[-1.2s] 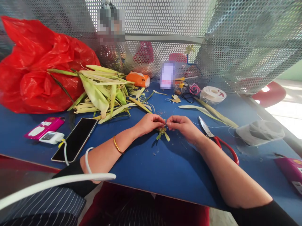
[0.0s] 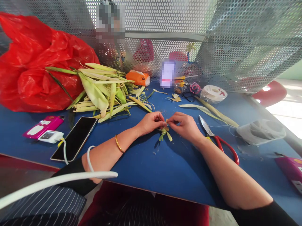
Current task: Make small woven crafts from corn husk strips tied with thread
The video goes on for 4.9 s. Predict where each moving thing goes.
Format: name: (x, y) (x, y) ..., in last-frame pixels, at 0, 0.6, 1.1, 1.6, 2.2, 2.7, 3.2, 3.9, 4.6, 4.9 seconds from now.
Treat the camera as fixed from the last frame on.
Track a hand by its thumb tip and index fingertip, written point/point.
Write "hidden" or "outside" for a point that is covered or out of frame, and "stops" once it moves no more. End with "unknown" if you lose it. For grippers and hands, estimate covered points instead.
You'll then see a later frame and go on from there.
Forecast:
small woven corn husk craft: (164, 132) (163, 131) (164, 130) (164, 128) (162, 126) (161, 130) (166, 130) (166, 121) (166, 122) (167, 118)
left hand: (169, 124)/(163, 122) (166, 127)/(163, 125) (162, 124)/(166, 122) (164, 121)/(163, 123) (157, 119)/(157, 122) (158, 119)/(157, 122) (166, 120)/(161, 123) (168, 114)/(164, 119) (172, 123)/(168, 122) (170, 118)/(167, 118)
right hand: (170, 122)/(168, 126) (170, 122)/(163, 119) (168, 124)/(163, 122) (168, 122)/(164, 118) (176, 125)/(172, 129) (167, 119)/(168, 123) (166, 122)/(168, 126) (172, 113)/(171, 117) (166, 117)/(170, 123) (168, 115)/(169, 120)

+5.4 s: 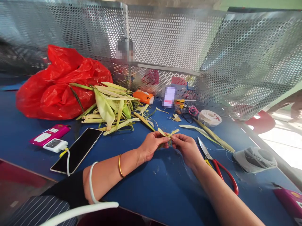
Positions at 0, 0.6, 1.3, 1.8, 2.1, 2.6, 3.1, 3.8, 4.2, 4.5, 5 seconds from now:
small woven corn husk craft: (169, 136) (165, 136) (159, 133) (154, 129) (155, 129) (159, 132) (159, 133) (161, 130) (170, 136) (174, 142) (173, 143)
scissors with red and yellow handles: (213, 163) (213, 163) (212, 162) (177, 143) (177, 152) (178, 152) (178, 154) (191, 143) (193, 141) (190, 144) (191, 144)
left hand: (173, 139)/(170, 137) (166, 134)/(168, 136) (163, 130)/(163, 133) (157, 124)/(156, 127) (158, 123)/(158, 126) (164, 130)/(163, 132) (163, 131)/(163, 133) (165, 130)/(166, 129) (176, 141)/(172, 135) (179, 146)/(175, 142) (179, 145)/(177, 143)
right hand: (170, 137)/(171, 140) (184, 143)/(185, 142) (216, 171)/(214, 158) (175, 141)/(170, 140) (170, 158)/(172, 149) (170, 155)/(170, 147) (171, 155)/(171, 146) (184, 142)/(183, 138) (183, 142)/(186, 132) (178, 145)/(184, 133) (178, 144)/(183, 134)

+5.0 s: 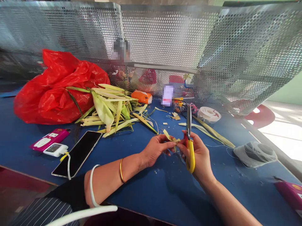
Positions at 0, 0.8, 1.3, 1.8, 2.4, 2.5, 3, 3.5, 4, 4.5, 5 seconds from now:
small woven corn husk craft: (173, 142) (161, 130) (161, 130) (161, 131) (162, 131) (163, 130) (159, 126) (158, 127) (159, 127) (159, 127) (162, 129)
scissors with red and yellow handles: (190, 142) (183, 151) (182, 152) (182, 153) (183, 152) (187, 149) (186, 152) (185, 153) (183, 153) (182, 154) (196, 138)
left hand: (178, 144)/(177, 142) (167, 130)/(165, 131) (168, 131)/(166, 131) (167, 131)/(165, 132) (168, 130)/(166, 131) (168, 129)/(167, 129) (164, 127)/(163, 121) (163, 127)/(163, 121) (164, 129)/(163, 121) (164, 130)/(164, 121) (165, 129)/(163, 128)
right hand: (177, 143)/(182, 132) (175, 155)/(177, 141) (174, 156)/(177, 142) (174, 154)/(174, 145) (175, 152)/(176, 145) (178, 150)/(179, 142) (195, 145)/(172, 153) (190, 145)/(171, 153) (187, 146)/(170, 151) (182, 148)/(169, 154) (209, 131)/(185, 134)

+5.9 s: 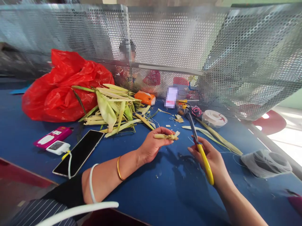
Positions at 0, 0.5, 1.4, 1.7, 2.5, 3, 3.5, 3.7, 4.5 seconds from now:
small woven corn husk craft: (171, 137) (180, 155) (178, 151) (180, 153) (178, 157) (166, 131) stops
scissors with red and yellow handles: (200, 146) (200, 147) (197, 149) (198, 147) (195, 150) (197, 152) (192, 157) (193, 157) (196, 154)
left hand: (176, 142)/(170, 135) (180, 155)/(185, 146) (183, 153)/(179, 151) (183, 155)/(182, 152) (179, 159)/(180, 157) (166, 129)/(166, 131) (167, 132)/(166, 132) (166, 132)/(165, 131) (167, 130)/(163, 130)
right hand: (186, 148)/(190, 138) (187, 150)/(186, 138) (182, 150)/(186, 140) (185, 146)/(187, 139) (180, 152)/(185, 141) (188, 157)/(191, 142) (183, 160)/(184, 148) (184, 160)/(186, 148) (187, 157)/(188, 147)

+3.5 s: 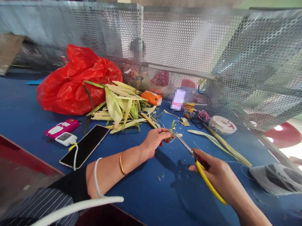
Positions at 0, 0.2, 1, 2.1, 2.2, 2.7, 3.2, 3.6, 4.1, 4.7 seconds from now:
small woven corn husk craft: (172, 131) (171, 132) (170, 132) (173, 138) (172, 138) (173, 139) (174, 143) (175, 141) (175, 139) (175, 139)
scissors with red and yellow handles: (198, 163) (198, 163) (202, 160) (197, 160) (197, 160) (196, 160) (195, 161) (196, 161) (195, 158) (191, 163)
left hand: (173, 134)/(172, 134) (173, 134)/(171, 133) (174, 132)/(169, 131) (174, 133)/(177, 138) (173, 132)/(176, 137) (174, 135)/(178, 139) (175, 138)/(177, 143) (177, 137)/(178, 142) (176, 137)/(177, 137) (177, 134)/(174, 134)
right hand: (188, 165)/(190, 153) (189, 165)/(191, 153) (192, 162)/(194, 152) (194, 168)/(185, 155) (196, 169)/(185, 155) (193, 167)/(184, 155) (188, 165)/(182, 156) (187, 164)/(183, 154) (193, 158)/(199, 151) (198, 164)/(200, 164)

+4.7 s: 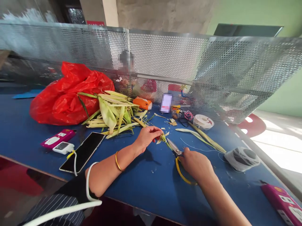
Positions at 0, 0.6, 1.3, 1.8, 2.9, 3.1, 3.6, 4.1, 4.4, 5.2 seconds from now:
small woven corn husk craft: (163, 137) (171, 142) (180, 138) (167, 137) (160, 140) (161, 140) (161, 142) (161, 141) (161, 140) (161, 144)
left hand: (164, 132)/(162, 133) (167, 137)/(167, 124) (219, 127)/(214, 128) (149, 160)/(148, 162) (162, 143)/(163, 141) (163, 145)/(164, 143) stops
right hand: (185, 157)/(187, 157) (168, 147)/(166, 151) (178, 140)/(175, 145) (170, 140)/(166, 147) (164, 141)/(164, 142) (164, 141)/(164, 143) stops

